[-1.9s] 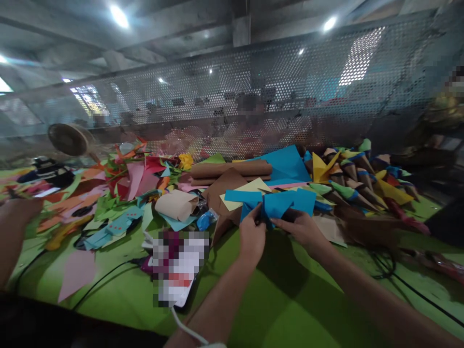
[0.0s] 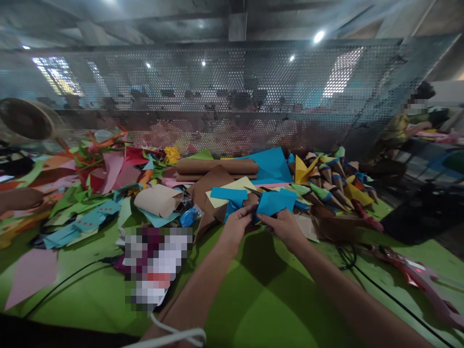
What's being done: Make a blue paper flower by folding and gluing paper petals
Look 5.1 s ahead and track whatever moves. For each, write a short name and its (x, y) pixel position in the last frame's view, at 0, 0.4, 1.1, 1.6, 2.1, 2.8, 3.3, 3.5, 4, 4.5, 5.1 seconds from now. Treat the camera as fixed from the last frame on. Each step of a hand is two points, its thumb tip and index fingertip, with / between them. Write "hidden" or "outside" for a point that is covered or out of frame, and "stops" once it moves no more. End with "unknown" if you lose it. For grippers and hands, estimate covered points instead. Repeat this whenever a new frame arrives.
blue origami paper sheet: (274, 203) (274, 203) (267, 205) (274, 217) (271, 216) (272, 217) (273, 220) (271, 224) (256, 194) (266, 198) (268, 195)
left hand: (259, 213)/(261, 205) (263, 219)/(263, 205) (244, 218)/(249, 199) (248, 218)/(259, 197) (253, 219)/(257, 203) (254, 214)/(257, 217) (257, 218)/(256, 222) (259, 219)/(261, 224) (241, 201)/(244, 207) (252, 202)/(250, 213) (254, 205)/(250, 219)
right hand: (257, 214)/(272, 225) (257, 214)/(270, 225) (276, 196)/(283, 199) (268, 211)/(266, 204) (270, 211)/(274, 211) (270, 211)/(273, 212) (268, 215)/(271, 215) (264, 219)/(265, 217) (257, 209)/(257, 206) (260, 208)/(266, 213) (262, 206)/(265, 207)

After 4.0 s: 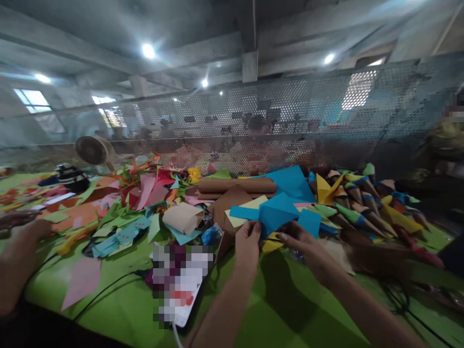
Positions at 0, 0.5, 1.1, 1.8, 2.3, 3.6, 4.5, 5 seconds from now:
blue origami paper sheet: (276, 215) (287, 218) (288, 216) (297, 215) (274, 218) (280, 222) (285, 231) (295, 243)
left hand: (261, 221)/(264, 227) (272, 223)/(271, 234) (275, 226)/(271, 241) (280, 233)/(278, 244) (265, 220)/(263, 230) (270, 224)/(271, 225) (271, 236)/(274, 236) (278, 233)/(273, 245)
right hand: (278, 230)/(278, 226) (281, 229)/(288, 235) (284, 227)/(286, 229) (289, 223)/(291, 225) (281, 230)/(284, 235) (276, 238)/(280, 243) (286, 232)/(283, 214) (291, 227)/(292, 229)

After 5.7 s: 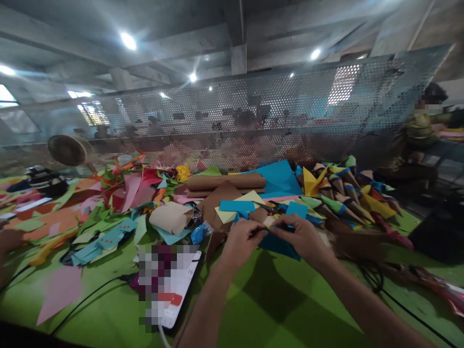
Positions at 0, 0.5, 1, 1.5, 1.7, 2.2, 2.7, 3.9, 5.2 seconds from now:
blue origami paper sheet: (277, 243) (274, 237) (274, 234) (276, 239) (275, 239) (275, 240) (269, 236) stops
left hand: (263, 229)/(265, 232) (261, 226)/(260, 232) (261, 223)/(255, 231) (265, 226)/(256, 235) (266, 225)/(257, 235) (267, 227)/(261, 235) (261, 222)/(261, 220) (261, 222)/(257, 222) (257, 225)/(259, 226)
right hand: (271, 226)/(272, 229) (275, 217)/(271, 218) (277, 224)/(275, 216) (282, 227)/(273, 222) (279, 227)/(272, 224) (279, 229)/(269, 225) (275, 233)/(264, 224) (283, 217)/(280, 211) (279, 214)/(283, 219)

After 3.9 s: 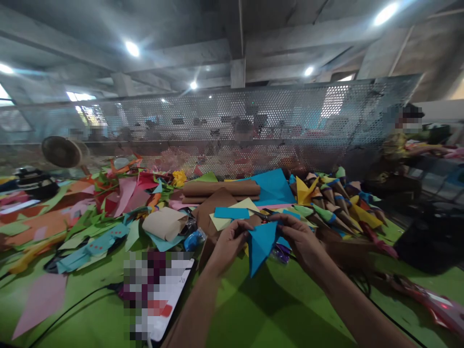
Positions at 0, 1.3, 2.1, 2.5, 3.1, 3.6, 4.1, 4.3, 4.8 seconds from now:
left hand: (254, 230)/(250, 230) (251, 232)/(253, 233) (253, 237)/(262, 236) (247, 230)/(250, 228) (252, 234)/(253, 224) (255, 230)/(251, 228) (254, 230)/(249, 224) (256, 229)/(255, 231) (252, 228)/(252, 232)
right hand: (275, 225)/(272, 219) (272, 222)/(275, 227) (276, 222)/(278, 222) (284, 215)/(285, 217) (264, 229)/(264, 231) (264, 228)/(265, 228) (265, 229)/(267, 227) (265, 229)/(269, 228) (268, 225)/(269, 226)

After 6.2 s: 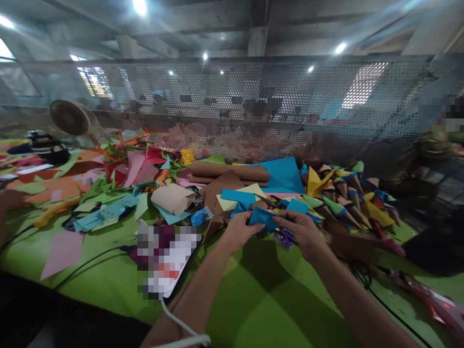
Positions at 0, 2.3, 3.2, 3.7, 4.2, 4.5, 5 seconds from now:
blue origami paper sheet: (262, 220) (267, 228) (276, 244) (264, 226) (263, 217) (267, 214) (263, 219)
left hand: (266, 225)/(265, 224) (265, 224)/(266, 230) (271, 239)/(272, 242) (263, 219)/(260, 227) (263, 215)/(262, 217) (257, 207)/(254, 210) (261, 211)/(262, 215)
right hand: (272, 218)/(273, 219) (273, 214)/(275, 221) (276, 212)/(278, 221) (274, 213)/(272, 219) (273, 219)/(272, 214) (283, 214)/(279, 210) (279, 216)/(271, 213)

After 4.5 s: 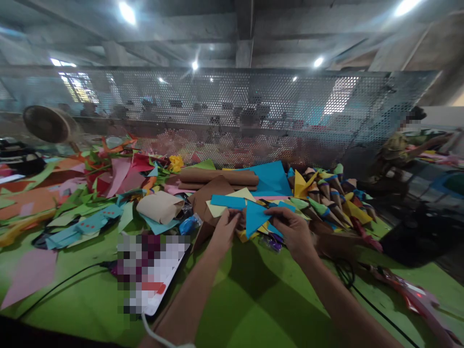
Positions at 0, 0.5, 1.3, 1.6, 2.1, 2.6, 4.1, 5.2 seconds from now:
blue origami paper sheet: (255, 218) (251, 223) (250, 223) (249, 228) (251, 227) (252, 222) (257, 223) (257, 219)
left hand: (245, 212)/(243, 215) (249, 216)/(250, 220) (253, 220)/(250, 219) (246, 220)/(254, 225) (256, 224)/(252, 227) (252, 219)/(251, 224) (254, 225)/(248, 236) (248, 219)/(248, 226)
right hand: (270, 218)/(266, 213) (266, 220)/(259, 217) (260, 224)/(258, 214) (263, 225)/(258, 219) (262, 224)/(260, 216) (265, 215)/(261, 219) (260, 221)/(260, 220) (258, 225)/(265, 228)

